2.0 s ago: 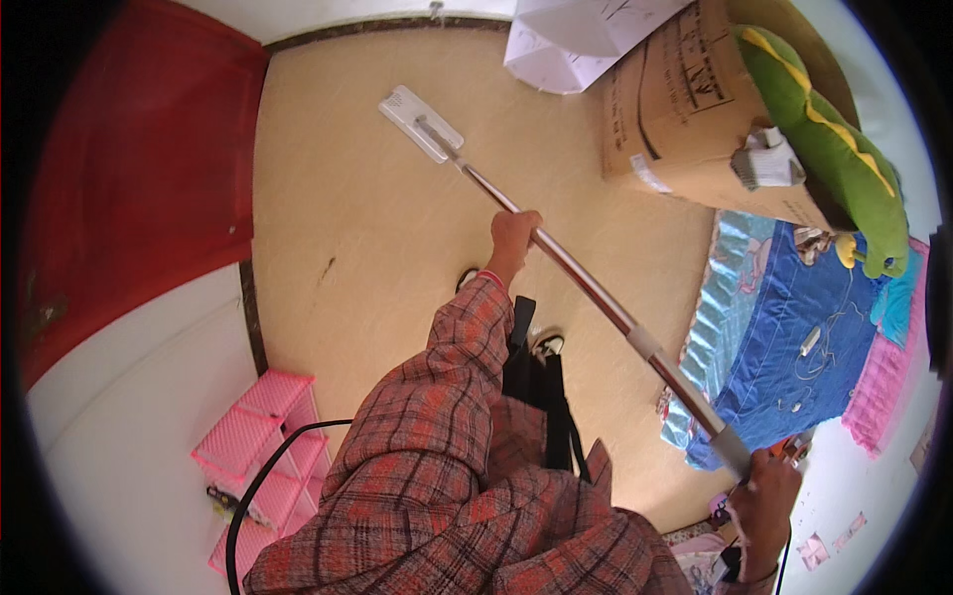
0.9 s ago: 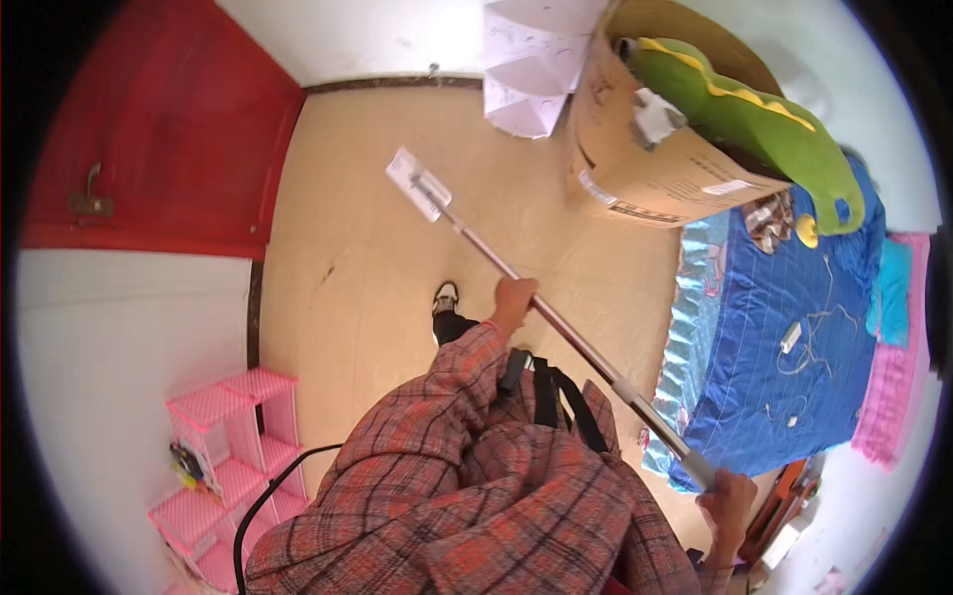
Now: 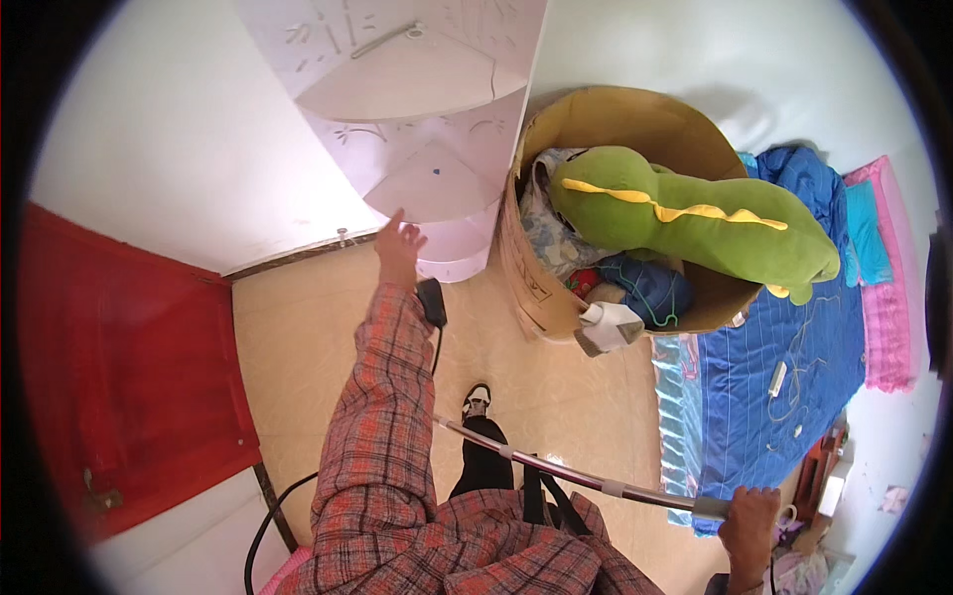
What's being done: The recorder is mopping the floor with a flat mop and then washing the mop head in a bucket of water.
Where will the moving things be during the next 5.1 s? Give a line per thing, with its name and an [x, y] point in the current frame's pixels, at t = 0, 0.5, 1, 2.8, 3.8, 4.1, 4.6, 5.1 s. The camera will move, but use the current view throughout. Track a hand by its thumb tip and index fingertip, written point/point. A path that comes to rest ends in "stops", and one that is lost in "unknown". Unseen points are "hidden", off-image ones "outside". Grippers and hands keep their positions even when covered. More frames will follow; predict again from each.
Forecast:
flat mop with metal pole: [499, 448] [518, 428] [514, 416] [550, 473] [546, 346] [513, 391] [490, 405] [524, 402]
white corner shelf with bamboo cutouts: [432, 149] [407, 169] [205, 250] [233, 243] stops
left hand: [403, 217]/[409, 213] [378, 228]/[376, 214] [263, 300]/[256, 291] [522, 434]/[517, 434] [528, 307]/[524, 310] [509, 366]/[506, 369] [478, 375]/[477, 379] [526, 380]/[523, 383]
right hand: [736, 516]/[739, 508] [758, 471]/[758, 462] [768, 427]/[767, 418] [750, 569]/[754, 562] [706, 510]/[712, 506] [611, 555]/[622, 553] [590, 545]/[595, 545] [573, 566]/[585, 566]

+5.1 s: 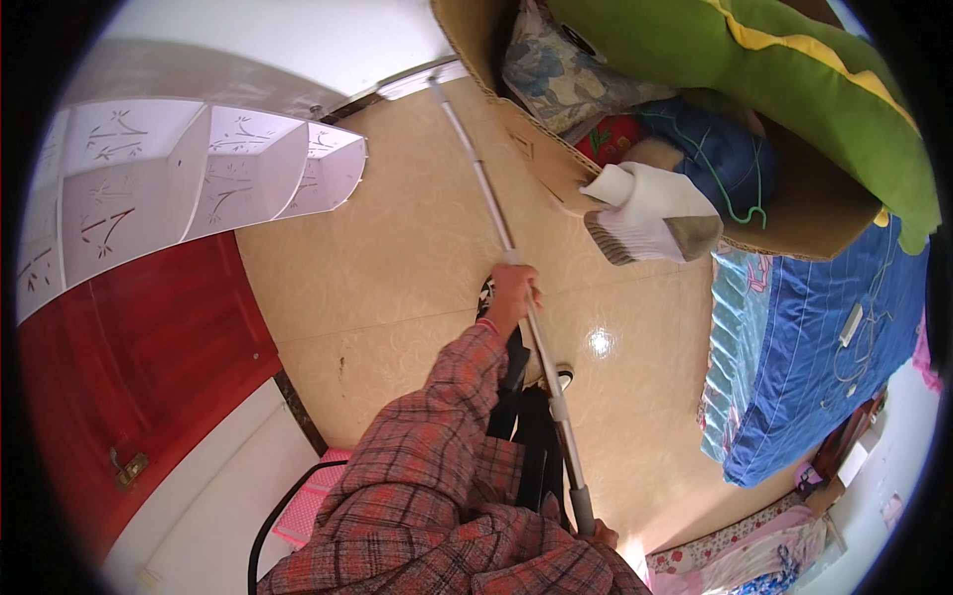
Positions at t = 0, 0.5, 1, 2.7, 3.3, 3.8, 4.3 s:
flat mop with metal pole: [529, 305] [537, 275] [558, 312] [258, 151] [210, 72] [205, 150] [171, 344]
left hand: [534, 272]/[529, 277] [559, 275]/[549, 277] [561, 258]/[549, 267] [456, 157]/[454, 172] [392, 60]/[382, 76] [356, 116]/[351, 132] [323, 272]/[321, 289]
right hand: [568, 527]/[583, 527] [635, 563]/[648, 554] outside/[676, 587] unknown

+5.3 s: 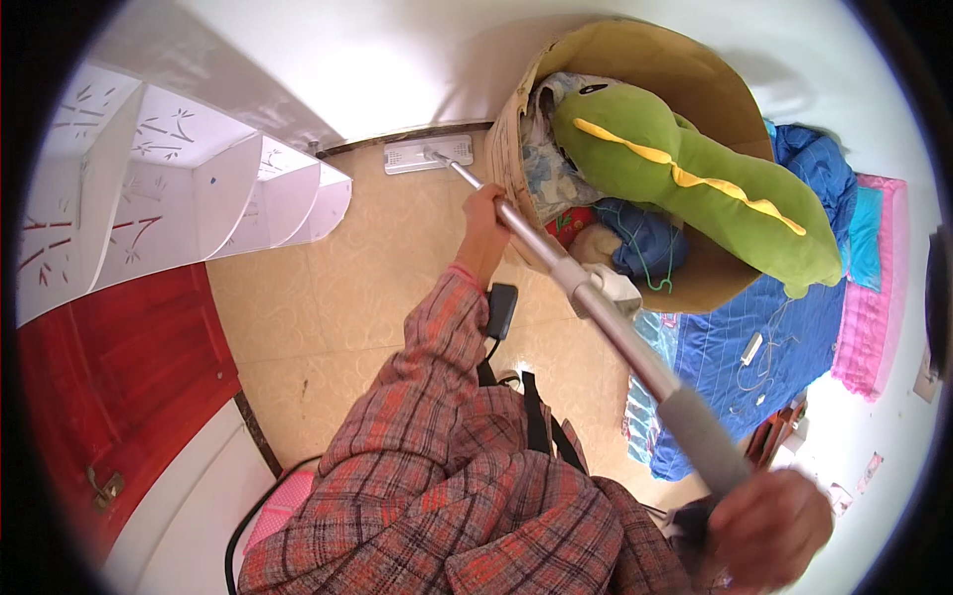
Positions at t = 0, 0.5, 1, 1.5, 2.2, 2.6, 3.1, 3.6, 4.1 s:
flat mop with metal pole: [521, 228] [524, 238] [533, 339] [547, 484] [515, 507] [549, 455] [564, 445] [530, 499] [512, 511]
left hand: [499, 185]/[497, 191] [510, 209]/[505, 223] [517, 278]/[513, 293] [526, 415]/[520, 426] [496, 461]/[491, 467] [548, 374]/[536, 381] [569, 391]/[562, 392] [513, 446]/[508, 451] [488, 462]/[482, 469]
right hand: outside/[744, 571] [706, 594]/[726, 566] outside/[674, 590] outside outside outside outside outside [649, 590]/[643, 590]

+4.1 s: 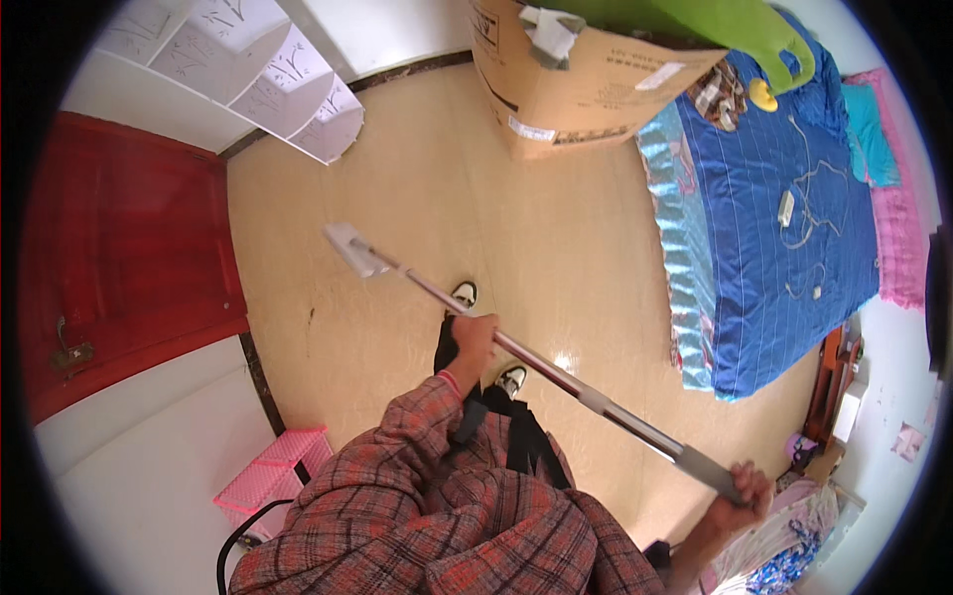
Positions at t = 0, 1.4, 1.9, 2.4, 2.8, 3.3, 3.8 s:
flat mop with metal pole: [518, 351] [460, 298] [471, 417] [309, 276] [323, 284] [305, 290] [289, 367]
large cardboard box holding a green plush toy and clothes: [581, 62] [581, 62] [581, 62] [581, 62] [579, 23] [585, 34] [599, 129]
left hand: [492, 316]/[483, 323] [434, 275]/[429, 285] [421, 343]/[417, 350] [354, 291]/[339, 275] [280, 315]/[274, 301] [288, 321]/[287, 306] [291, 347]/[306, 350]
right hand: [765, 493]/[752, 502] [741, 377]/[728, 396] [637, 573]/[643, 555] [615, 230]/[621, 183] [587, 64]/[588, 60] [608, 105]/[610, 107] [647, 295]/[648, 291]

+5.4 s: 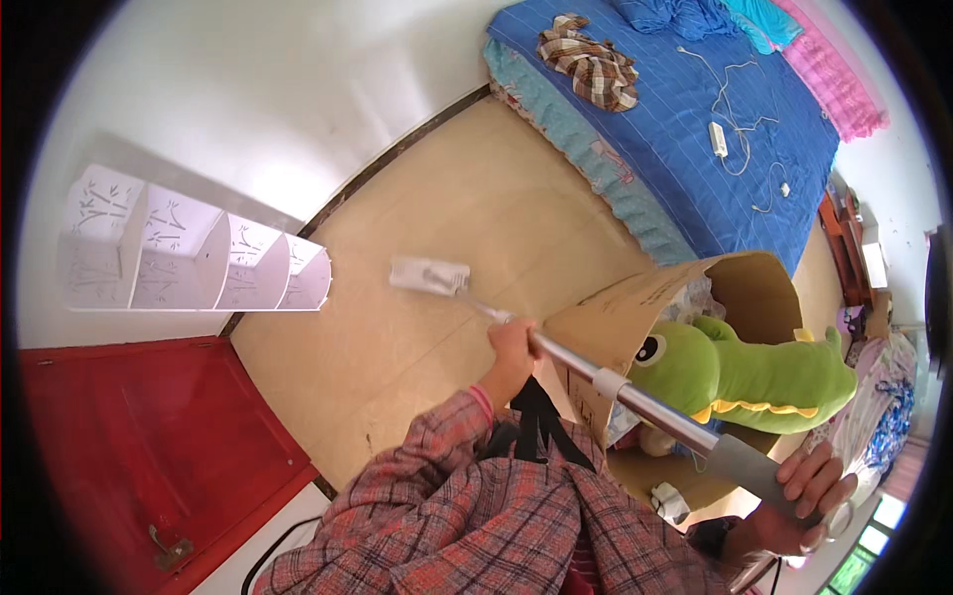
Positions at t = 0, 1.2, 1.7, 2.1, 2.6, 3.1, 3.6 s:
flat mop with metal pole: [554, 350] [598, 72] [583, 60] [567, 82] [567, 38] [567, 31] [545, 37]
left hand: [530, 321]/[521, 328] [601, 101]/[594, 100] [585, 100]/[577, 101] [555, 125]/[546, 128] [576, 79]/[566, 80] [570, 71]/[561, 74] [539, 76]/[535, 79]
right hand: [810, 535]/[813, 506] [773, 48]/[767, 71] outside/[758, 17] [764, 22]/[780, 51] outside outside outside

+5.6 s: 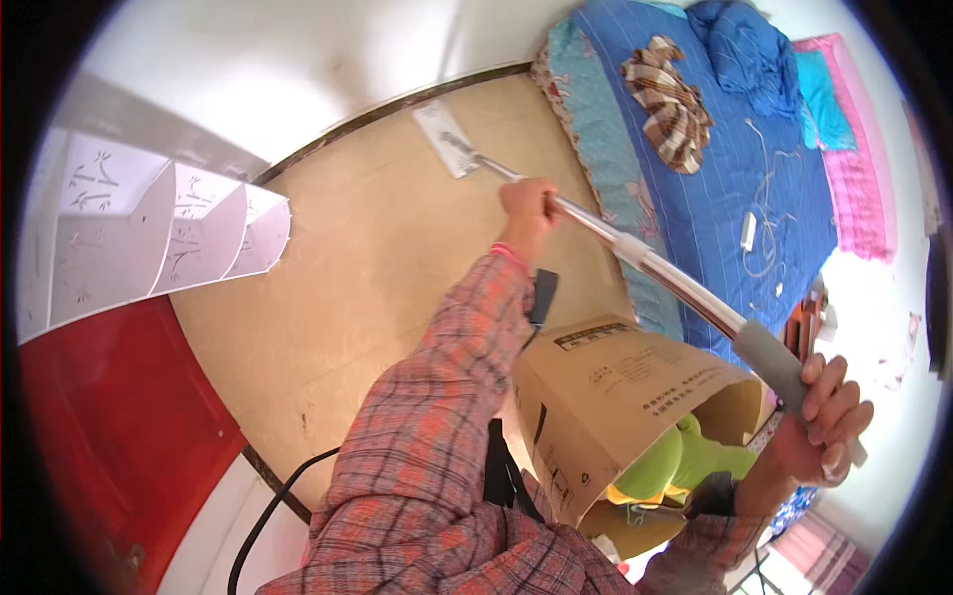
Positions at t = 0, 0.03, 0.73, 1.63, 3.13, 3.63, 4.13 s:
flat mop with metal pole: [578, 214] [565, 218] [484, 485] [687, 370] [574, 517] [696, 440] [702, 391]
left hand: [543, 184]/[532, 190] [537, 186]/[525, 192] [436, 436]/[432, 440] [658, 318]/[651, 320] [526, 449]/[519, 457] [662, 364]/[652, 366] [673, 351]/[666, 355]
right hand: [832, 454]/[825, 444] [831, 451]/[825, 442] [668, 532]/[675, 524] [731, 564]/[728, 562] outside outside [793, 543]/[786, 549]

